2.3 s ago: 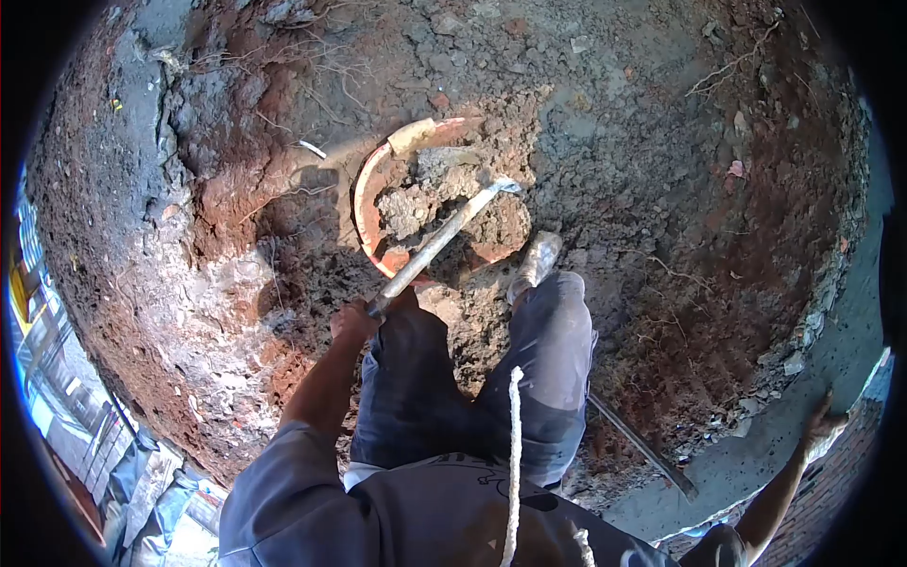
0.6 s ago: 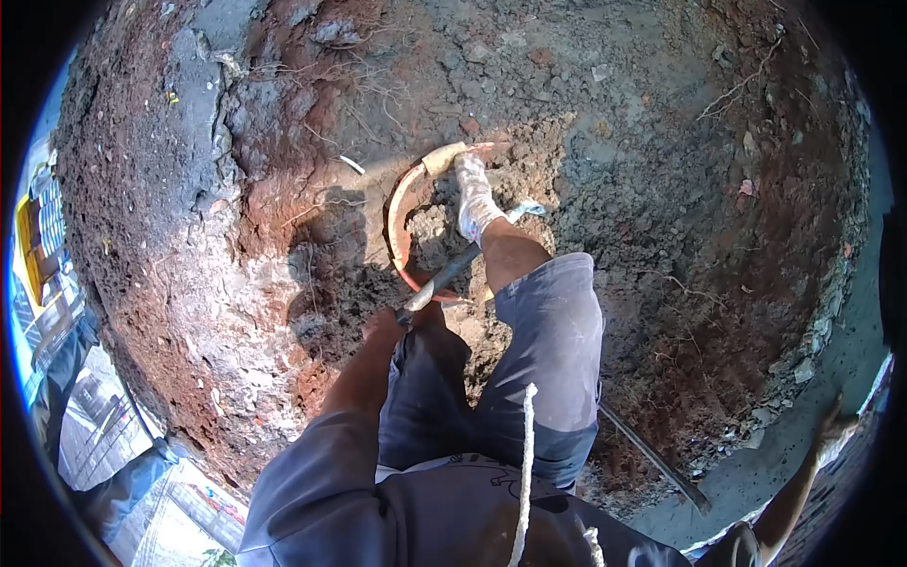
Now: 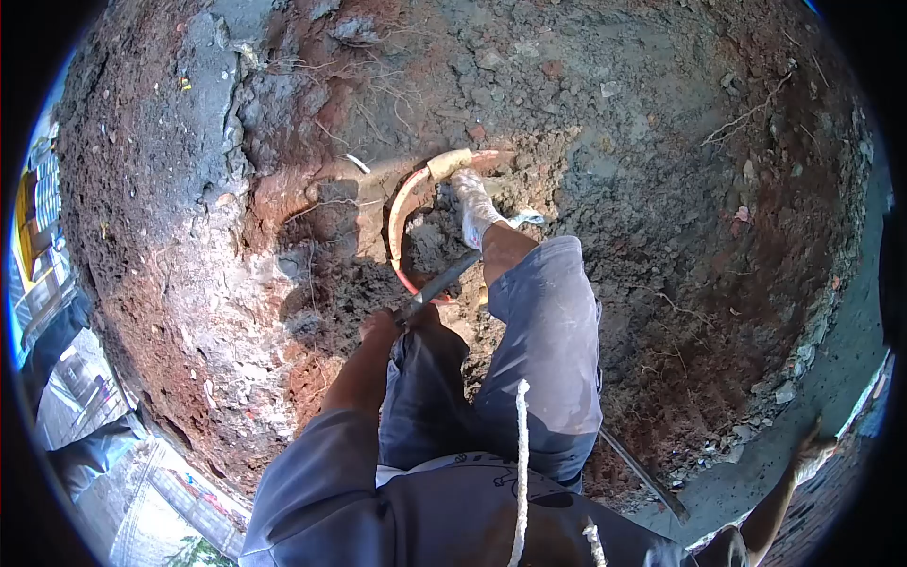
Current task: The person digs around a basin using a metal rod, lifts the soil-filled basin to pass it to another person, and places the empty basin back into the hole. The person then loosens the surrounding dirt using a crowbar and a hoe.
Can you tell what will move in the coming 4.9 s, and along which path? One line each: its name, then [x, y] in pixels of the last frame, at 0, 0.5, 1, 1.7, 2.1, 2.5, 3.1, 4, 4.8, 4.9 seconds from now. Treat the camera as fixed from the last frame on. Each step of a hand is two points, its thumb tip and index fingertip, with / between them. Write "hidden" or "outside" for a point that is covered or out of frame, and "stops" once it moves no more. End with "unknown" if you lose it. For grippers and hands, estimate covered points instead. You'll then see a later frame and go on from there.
metal hoe with long handle: [465, 264] [468, 262] [442, 273] [476, 246] [524, 257] [565, 267] [531, 255] [548, 259] [539, 250] [538, 251]
left hand: [406, 330]/[389, 318] [407, 332]/[387, 321] [398, 324]/[385, 311] [403, 318]/[384, 304] [494, 325]/[470, 318] [582, 321]/[550, 324] [507, 332]/[481, 322] [535, 333]/[510, 319] [507, 307]/[492, 300] [509, 309]/[492, 301]

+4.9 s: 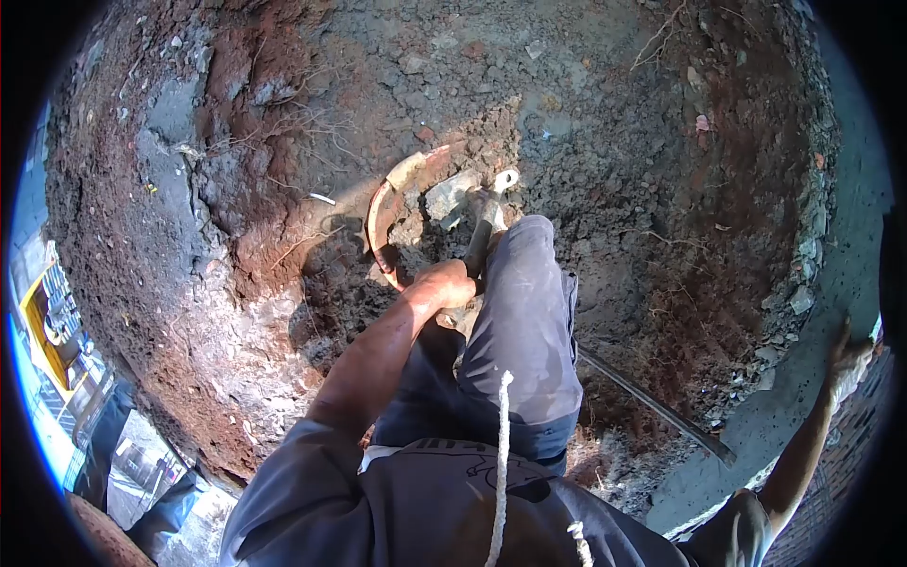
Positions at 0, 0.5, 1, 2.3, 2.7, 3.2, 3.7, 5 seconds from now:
metal hoe with long handle: [483, 227] [464, 191] [487, 166] [460, 267] [548, 199] [600, 202] [574, 243] [649, 96]
left hand: [469, 289]/[456, 286] [450, 194]/[438, 207] [478, 135]/[473, 144] [379, 381]/[372, 345] [473, 344]/[459, 322] [581, 298]/[573, 302] [530, 331]/[519, 335] [619, 202]/[610, 191]
right hand: [849, 320]/[865, 341] [850, 320]/[871, 336] [846, 321]/[868, 350] [475, 247]/[446, 251] [515, 204]/[523, 207] [591, 200]/[594, 205] [565, 241]/[565, 246] [642, 54]/[641, 60]

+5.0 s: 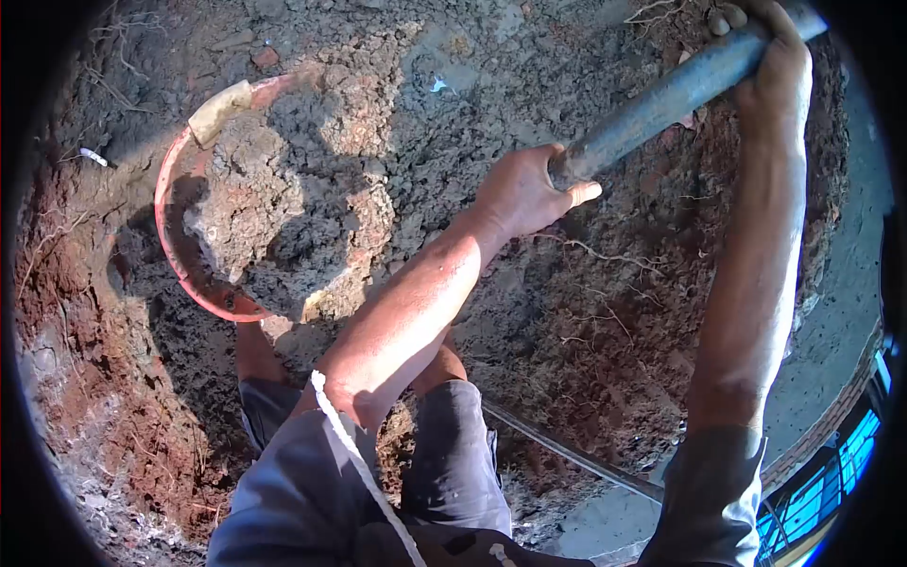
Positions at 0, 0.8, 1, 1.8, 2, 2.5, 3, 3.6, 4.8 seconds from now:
metal hoe with long handle: [744, 51] [493, 221] [465, 243] [302, 287] [412, 242] [576, 87] [476, 234] [335, 318] [525, 154]
left hand: [597, 196]/[570, 174] [424, 357]/[405, 351] [402, 381]/[378, 376] [208, 386]/[202, 381] [255, 368]/[242, 352] [510, 220]/[483, 218] [441, 385]/[408, 382] [200, 367]/[190, 361] [204, 224]/[196, 223]
right hand: outside/[742, 3] [480, 210]/[477, 216] [448, 229]/[447, 236] [220, 330]/[222, 326] [253, 304]/[259, 283] [564, 62]/[562, 70] [463, 221]/[464, 225] [232, 342]/[241, 335] [497, 149]/[515, 129]

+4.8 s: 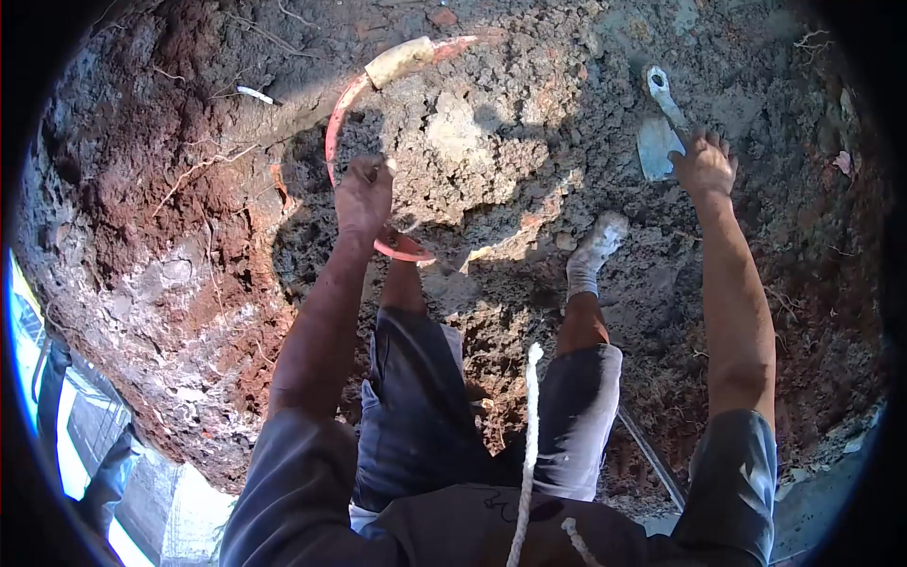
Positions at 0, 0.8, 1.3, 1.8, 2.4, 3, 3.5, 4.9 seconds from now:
metal hoe with long handle: [701, 159] [707, 200] stops
orange basin with wrapped handle: [451, 153] [447, 150] [478, 171] [501, 203] [215, 402] [67, 445] [60, 416] [70, 448]
left hand: [385, 168]/[375, 165] [433, 61]/[398, 54] [424, 96]/[402, 101] [422, 164]/[416, 163] [202, 313]/[213, 302] [78, 430]/[79, 422] [97, 421]/[98, 412] unknown
right hand: [681, 152]/[698, 135] [490, 256]/[480, 246] [512, 253]/[509, 254] [578, 253]/[573, 249] [421, 520]/[428, 468] unknown

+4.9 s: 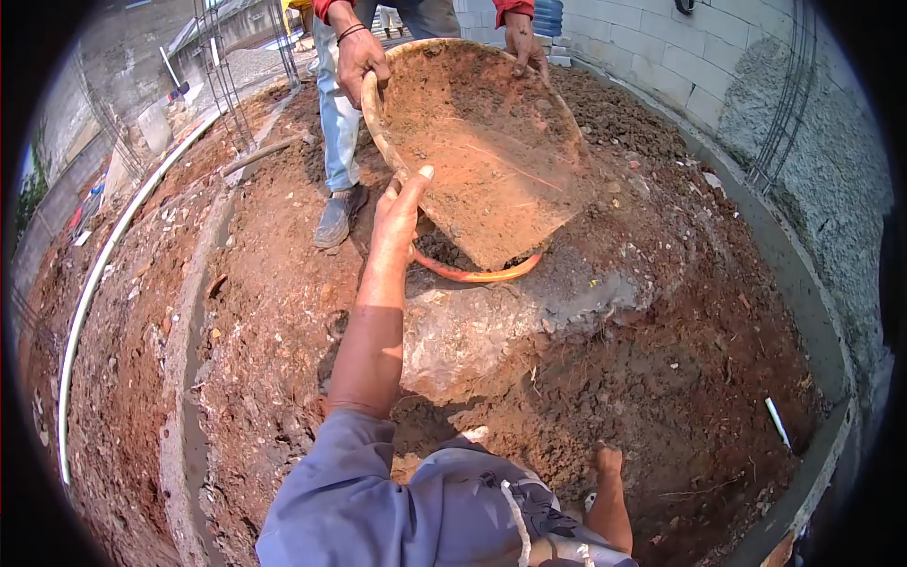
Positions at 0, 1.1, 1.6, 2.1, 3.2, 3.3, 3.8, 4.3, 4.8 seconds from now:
muddy tan scoop basin: [479, 149] [732, 326] [765, 399] [690, 388] [643, 356] [641, 357] [582, 429] [552, 440] [543, 443]
left hand: [425, 174]/[426, 172] [646, 353]/[660, 330] [611, 345]/[602, 338] [574, 278]/[593, 303] [584, 334]/[586, 332] [592, 339]/[593, 341] [550, 401]/[547, 400] [524, 415]/[518, 418] [526, 417]/[520, 420]
right hand: [600, 442]/[594, 447] [653, 401]/[667, 391] [758, 522]/[765, 504] [757, 503]/[757, 483] [659, 516]/[644, 519] [615, 538]/[600, 540] outside outside outside

